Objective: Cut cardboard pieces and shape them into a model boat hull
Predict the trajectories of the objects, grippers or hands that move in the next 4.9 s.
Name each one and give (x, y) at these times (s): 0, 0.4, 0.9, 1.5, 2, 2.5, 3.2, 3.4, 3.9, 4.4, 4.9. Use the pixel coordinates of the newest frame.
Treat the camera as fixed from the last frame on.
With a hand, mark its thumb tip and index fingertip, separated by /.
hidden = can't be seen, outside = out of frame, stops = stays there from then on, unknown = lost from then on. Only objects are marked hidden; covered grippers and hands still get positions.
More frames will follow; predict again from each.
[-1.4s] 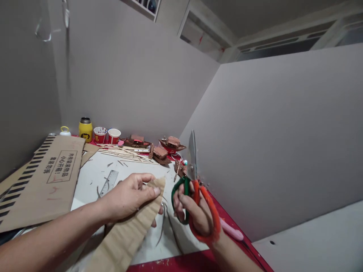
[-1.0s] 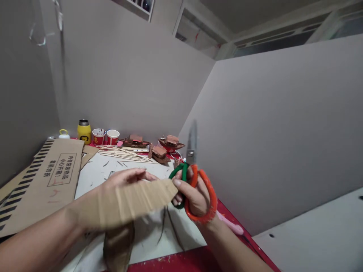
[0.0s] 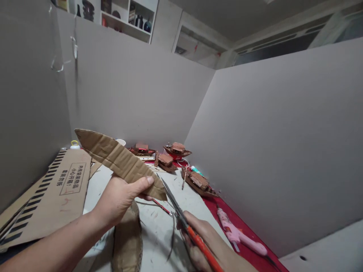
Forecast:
scissors with orange and green handles: (185, 224) (182, 223) (180, 226) (178, 227) (179, 229) (178, 222) (185, 223) (184, 222) (183, 227) (183, 230) (184, 226)
flat leaf-shaped cardboard piece: (122, 162) (126, 162) (128, 164) (136, 173) (136, 173) (135, 171) (122, 163) (120, 164) (126, 165) (129, 166) (134, 174)
left hand: (155, 177)/(154, 178) (156, 179)/(154, 181) (158, 182)/(155, 185) (162, 190)/(161, 189) (162, 189)/(161, 190) (160, 186)/(161, 188) (158, 183)/(156, 188) (157, 182)/(156, 186) (157, 183)/(156, 183) (158, 185)/(156, 184) (161, 190)/(160, 187)
right hand: (180, 243)/(183, 239) (181, 245)/(183, 243) (175, 239)/(186, 246) (172, 236)/(182, 244) (171, 238)/(182, 244) (174, 235)/(183, 241) (182, 240)/(192, 238) (182, 238)/(192, 236) (176, 241)/(189, 245) (176, 244)/(190, 248) (177, 238)/(191, 243)

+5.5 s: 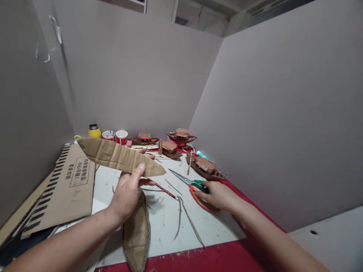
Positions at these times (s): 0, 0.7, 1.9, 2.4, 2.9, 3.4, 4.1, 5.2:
scissors with orange and green handles: (195, 185) hidden (187, 184) stops
flat leaf-shaped cardboard piece: (120, 157) (175, 209) (139, 228) (138, 229) (135, 226) (133, 225) (134, 216) (144, 188)
cardboard boat hull: (136, 230) (136, 230) (139, 231) (137, 226) (136, 219) (135, 218) (135, 211) (144, 184)
left hand: (146, 163)/(153, 168) (137, 185)/(142, 161) unknown
right hand: (197, 190)/(201, 191) (166, 167)/(169, 166) (137, 192)/(139, 192) (137, 189)/(139, 189) (140, 186)/(145, 190) (141, 185)/(142, 190) (141, 188)/(139, 187) (149, 171)/(150, 168)

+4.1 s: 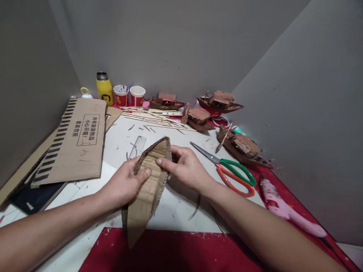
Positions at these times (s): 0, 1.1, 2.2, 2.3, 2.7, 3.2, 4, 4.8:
flat leaf-shaped cardboard piece: (145, 190) (160, 160) (140, 143) (139, 149) (149, 185) (151, 187) (151, 198) (151, 201)
cardboard boat hull: (147, 187) (161, 157) (138, 140) (137, 148) (148, 184) (152, 186) (153, 203) (152, 206)
left hand: (159, 171)/(160, 161) (154, 171)/(157, 168) (121, 128)/(119, 120) (121, 128)/(120, 121) (150, 161)/(148, 150) (149, 160)/(153, 153) (153, 165)/(156, 160) (155, 170)/(156, 159)
right hand: (157, 161)/(153, 159) (169, 140)/(170, 136) (165, 153)/(162, 136) (171, 148)/(172, 124) (151, 168)/(148, 166) (154, 168)/(154, 170) (153, 165)/(152, 167) (156, 161)/(158, 160)

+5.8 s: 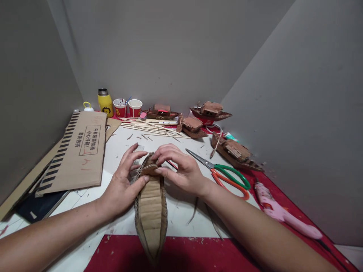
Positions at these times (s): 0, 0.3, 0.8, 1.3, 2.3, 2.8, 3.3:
scissors with orange and green handles: (215, 168) (215, 168) (215, 168) (213, 167) (197, 181) (175, 199) hidden
flat leaf-shaped cardboard piece: (150, 204) (152, 202) (148, 194) (144, 213) (137, 225) (137, 225) (136, 228)
cardboard boat hull: (151, 208) (151, 210) (161, 232) stops
left hand: (147, 176)/(148, 157) (152, 174)/(154, 176) (141, 158)/(141, 159) (146, 170)/(150, 171) (141, 174)/(141, 179) (130, 174)/(142, 164) (135, 180)/(143, 168)
right hand: (156, 170)/(157, 169) (157, 166)/(157, 164) (186, 151)/(183, 152) (227, 180)/(223, 177) (181, 195)/(187, 192) (171, 230)/(162, 212) unknown

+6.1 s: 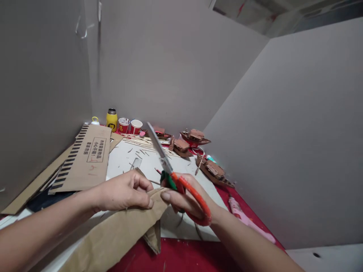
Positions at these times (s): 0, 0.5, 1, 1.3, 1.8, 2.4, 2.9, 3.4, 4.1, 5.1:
scissors with orange and green handles: (171, 175) (179, 166) (189, 203) (183, 208) (181, 210) (180, 211) (175, 209) (177, 210) (175, 210) (187, 195)
flat leaf-shaped cardboard piece: (118, 233) (132, 157) (121, 139) (127, 143) (126, 145) (126, 148) (130, 153) (131, 155) (137, 164) (129, 155)
left hand: (157, 204)/(151, 210) (155, 172)/(156, 174) (146, 163)/(145, 166) (149, 167)/(147, 173) (151, 164)/(151, 169) (153, 167)/(151, 173) (154, 170)/(150, 177) (156, 171)/(154, 176) (156, 174)/(154, 182) (150, 166)/(150, 179)
right hand: (162, 196)/(167, 194) (162, 175)/(164, 182) (189, 220)/(184, 218) (183, 226)/(185, 225) (182, 225)/(183, 227) (178, 221)/(185, 230) (170, 218)/(178, 226) (171, 219)/(180, 227) (170, 220)/(179, 227) (185, 203)/(180, 210)

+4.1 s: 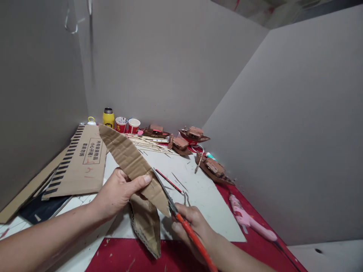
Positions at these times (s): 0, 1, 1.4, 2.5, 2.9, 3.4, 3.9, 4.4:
scissors with orange and green handles: (175, 212) (186, 196) (179, 207) (179, 204) (186, 191) (176, 205) (175, 208) (197, 178)
flat leaf-shaped cardboard piece: (133, 166) (125, 157) (115, 151) (118, 155) (126, 159) (138, 172) (139, 174) (126, 153)
left hand: (153, 177)/(153, 184) (148, 168)/(148, 181) (145, 167)/(140, 176) (147, 172)/(142, 183) (147, 169)/(149, 179) (157, 182)/(155, 200) (159, 183)/(157, 199) (143, 166)/(137, 183)
right hand: (170, 223)/(179, 230) (185, 205)/(180, 211) (176, 220)/(183, 220) (173, 209)/(186, 216) (180, 202)/(188, 203) (172, 215)/(182, 218) (169, 218)/(182, 220) (194, 185)/(204, 194)

